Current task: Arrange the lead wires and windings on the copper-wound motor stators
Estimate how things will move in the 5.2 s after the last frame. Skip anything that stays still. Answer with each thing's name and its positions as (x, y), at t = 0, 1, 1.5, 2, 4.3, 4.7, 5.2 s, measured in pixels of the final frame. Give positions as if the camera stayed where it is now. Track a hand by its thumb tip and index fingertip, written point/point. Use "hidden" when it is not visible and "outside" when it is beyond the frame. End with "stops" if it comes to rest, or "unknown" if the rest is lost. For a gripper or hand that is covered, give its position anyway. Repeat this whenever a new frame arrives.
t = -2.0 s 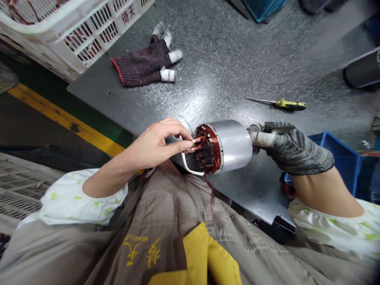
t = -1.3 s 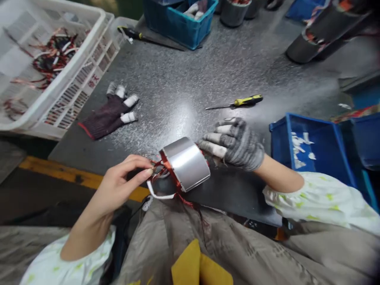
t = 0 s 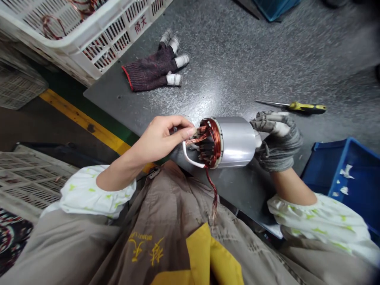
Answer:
copper-wound motor stator with silver casing: (229, 142) (233, 142) (228, 143) (227, 144) (208, 162) (211, 163) (222, 160)
left hand: (201, 130)/(195, 135) (211, 121)/(202, 127) (197, 125)/(195, 131) (197, 128)/(194, 134) (210, 173)/(193, 167) (201, 173)/(180, 185) (213, 162)/(187, 171)
right hand: (249, 133)/(252, 129) (254, 138)/(258, 133) (249, 142)/(251, 135) (248, 147)/(248, 137) unknown

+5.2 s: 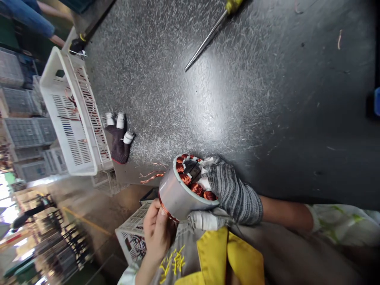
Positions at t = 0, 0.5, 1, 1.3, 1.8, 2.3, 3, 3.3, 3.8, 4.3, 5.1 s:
copper-wound motor stator with silver casing: (185, 187) (185, 188) (185, 188) (186, 189) (184, 188) (185, 187) (186, 189) (184, 189) (185, 190) (190, 190) (187, 195)
left hand: (165, 208)/(168, 213) (164, 208)/(168, 215) (168, 212)/(173, 214) (164, 211)/(170, 216) (166, 211)/(172, 216) (163, 212)/(167, 214) (164, 212)/(170, 211) (163, 210)/(169, 210) (166, 209)/(168, 209) (159, 211)/(169, 210) (166, 217)/(173, 214)
right hand: (191, 207)/(189, 194) (189, 212)/(193, 192) (188, 214)/(192, 185) (190, 215)/(198, 191) (196, 201)/(191, 185) (189, 212)/(191, 189) (191, 221)/(186, 178) (195, 213)/(184, 173) (199, 189)/(193, 193) (184, 217)/(185, 204) (182, 241)/(179, 212)

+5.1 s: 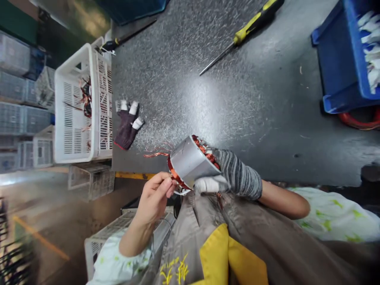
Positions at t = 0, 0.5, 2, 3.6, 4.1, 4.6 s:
copper-wound motor stator with silver casing: (192, 162) (189, 161) (188, 159) (196, 148) (196, 151) (192, 150)
left hand: (171, 180)/(175, 186) (168, 179)/(172, 189) (169, 176)/(175, 181) (174, 150)/(179, 154) (172, 158)/(172, 148) (167, 160)/(165, 147)
right hand: (190, 188)/(184, 175) (192, 176)/(183, 152) (186, 176)/(181, 152) unknown

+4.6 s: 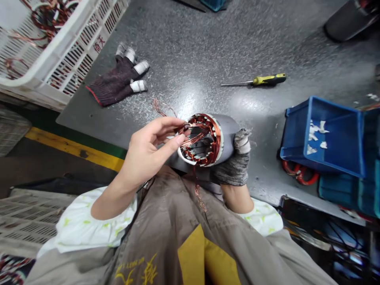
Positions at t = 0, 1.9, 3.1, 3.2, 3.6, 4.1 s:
copper-wound motor stator with silver casing: (209, 140) (199, 143) (192, 140) stops
left hand: (188, 137)/(183, 125) (178, 160)/(184, 148) (170, 152)/(159, 168) (168, 152)/(157, 168) (156, 152)/(158, 156) (169, 154)/(166, 161)

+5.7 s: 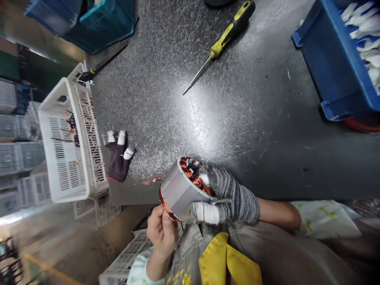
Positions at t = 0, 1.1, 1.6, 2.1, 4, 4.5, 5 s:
left hand: (165, 212)/(172, 211) (163, 212)/(169, 214) (161, 214)/(167, 210) (164, 213)/(169, 212) (161, 209)/(163, 213) (163, 213)/(158, 221) (165, 216)/(161, 224)
right hand: (187, 213)/(176, 197) (182, 220)/(175, 200) (187, 212)/(187, 196) (186, 218)/(176, 200) unknown

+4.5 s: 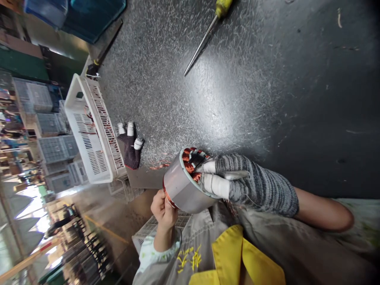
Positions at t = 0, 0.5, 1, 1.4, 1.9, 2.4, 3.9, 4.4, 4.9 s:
right hand: (197, 179)/(194, 191) (207, 176)/(202, 187) unknown

